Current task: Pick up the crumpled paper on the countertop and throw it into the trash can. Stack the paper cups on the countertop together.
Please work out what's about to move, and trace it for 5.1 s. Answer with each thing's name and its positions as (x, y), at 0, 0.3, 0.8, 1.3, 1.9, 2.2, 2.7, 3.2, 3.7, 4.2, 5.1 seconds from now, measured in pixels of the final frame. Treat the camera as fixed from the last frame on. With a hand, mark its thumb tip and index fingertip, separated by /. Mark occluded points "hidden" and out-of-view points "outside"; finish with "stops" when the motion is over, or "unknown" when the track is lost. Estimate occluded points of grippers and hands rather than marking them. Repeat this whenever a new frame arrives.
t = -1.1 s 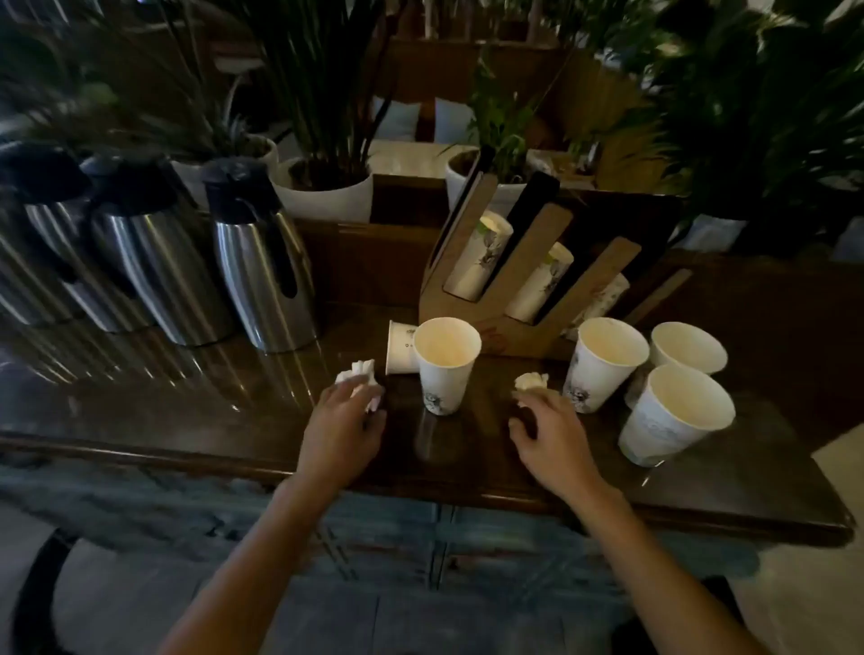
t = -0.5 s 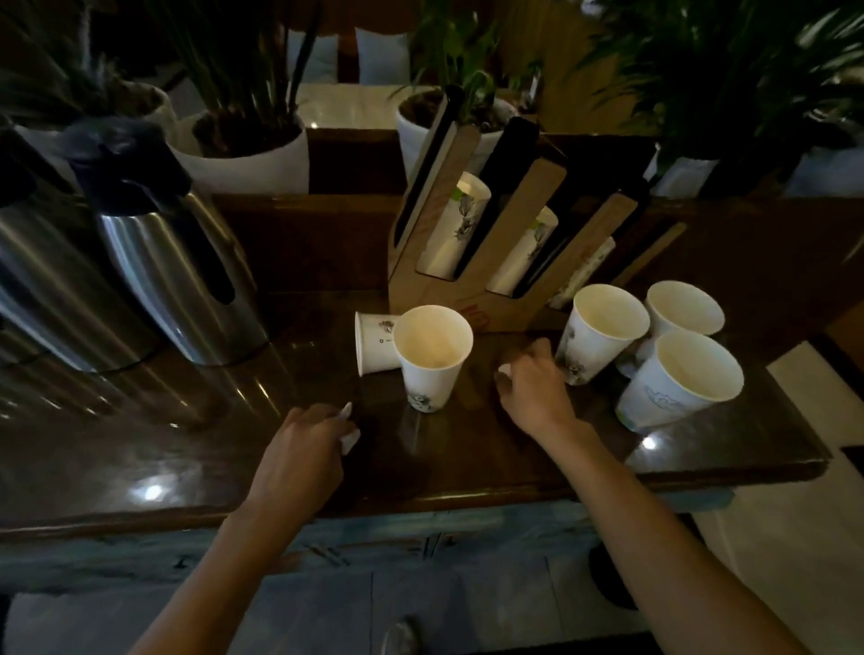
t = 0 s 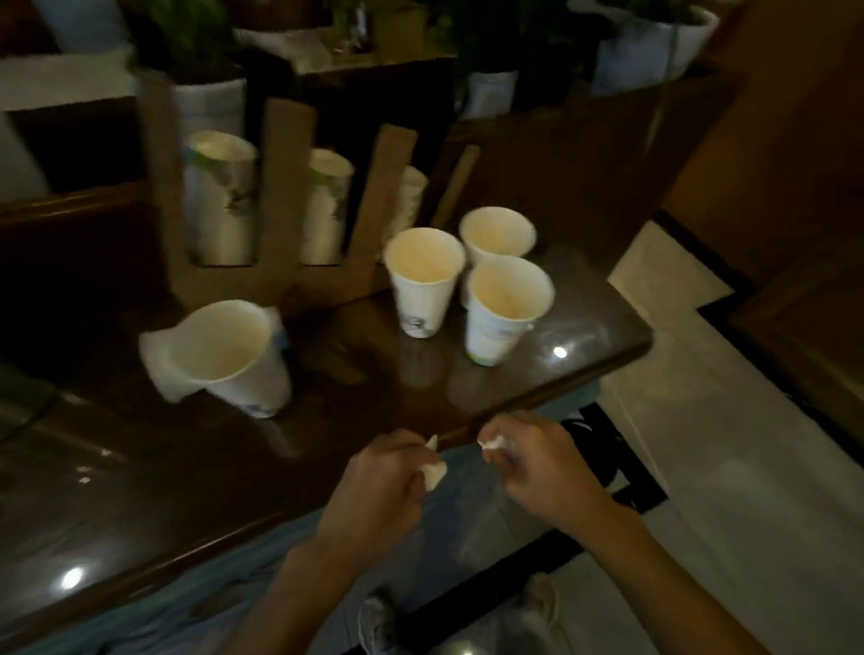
crumpled white paper: (432, 469) (559, 448) (589, 445) (554, 465) (547, 470) (547, 470) (547, 470) hidden hidden hidden hidden
crumpled white paper: (493, 442) (616, 444) (634, 452) (574, 480) (561, 485) (561, 485) (561, 485) hidden hidden hidden hidden
white printed paper cup: (236, 357) (236, 357) (236, 357) (236, 357) (236, 357) (236, 357) (236, 357) (236, 357) (246, 341) (204, 425) (251, 400)
white printed paper cup: (165, 365) (165, 365) (165, 365) (165, 365) (165, 365) (165, 365) (165, 365) (165, 365) (165, 365) (200, 359) (222, 308)
left hand: (416, 474)/(440, 459) (587, 437)/(600, 439) (619, 426)/(622, 429) (569, 452)/(569, 446) (584, 455)/(573, 457) (614, 433)/(605, 442) (542, 531)/(530, 529) (303, 503)/(284, 473) (257, 363)/(153, 324) (222, 441)/(97, 404) (262, 398)/(175, 339)
right hand: (492, 454)/(486, 446) (640, 445)/(632, 435) (652, 439)/(656, 433) (587, 458)/(592, 454) (595, 457)/(598, 460) (632, 451)/(631, 448) (604, 534)/(603, 529) (358, 498)/(350, 464) (289, 321)/(253, 307) (206, 414)/(159, 330) (158, 368)/(182, 229)

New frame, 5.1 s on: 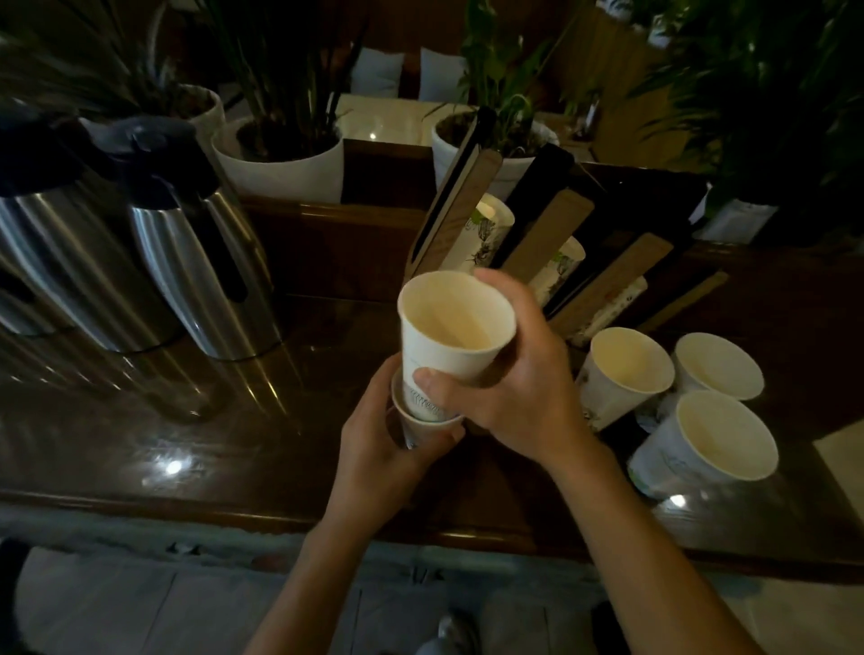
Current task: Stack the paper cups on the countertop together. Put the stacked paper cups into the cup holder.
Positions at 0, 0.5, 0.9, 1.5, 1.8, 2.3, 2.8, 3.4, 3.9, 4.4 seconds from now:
white printed paper cup: (427, 419) (451, 402) (470, 395) (470, 398) (526, 415) (529, 423) (534, 417) (538, 418) (525, 425) (461, 387)
white printed paper cup: (451, 338) (456, 376) (475, 371) hidden hidden hidden hidden hidden hidden hidden
white printed paper cup: (621, 377) (621, 377) (597, 339) (488, 367) (545, 381) hidden hidden hidden hidden hidden
white printed paper cup: (702, 446) (702, 446) (702, 446) (702, 446) (680, 445) (609, 345) (556, 376) hidden hidden hidden
white printed paper cup: (706, 373) (706, 373) (706, 373) (706, 373) (706, 373) (706, 373) (706, 373) (657, 322) (551, 370) hidden
left hand: (457, 429)/(417, 350) (479, 431)/(438, 352) (495, 423)/(460, 344) (506, 421)/(472, 347) (552, 440)/(524, 356) (563, 440)/(537, 353) (568, 439)/(534, 353) (583, 429)/(547, 347) (566, 447)/(542, 383) (526, 413)/(498, 380)
right hand: (421, 376)/(477, 275) (509, 345)/(559, 272) (565, 332)/(592, 258) (474, 395)/(506, 315) (646, 425)/(756, 377) (594, 341)/(639, 260) (645, 337)/(705, 292) (667, 294)/(687, 223) (523, 391)/(548, 321) (542, 377)/(540, 356)

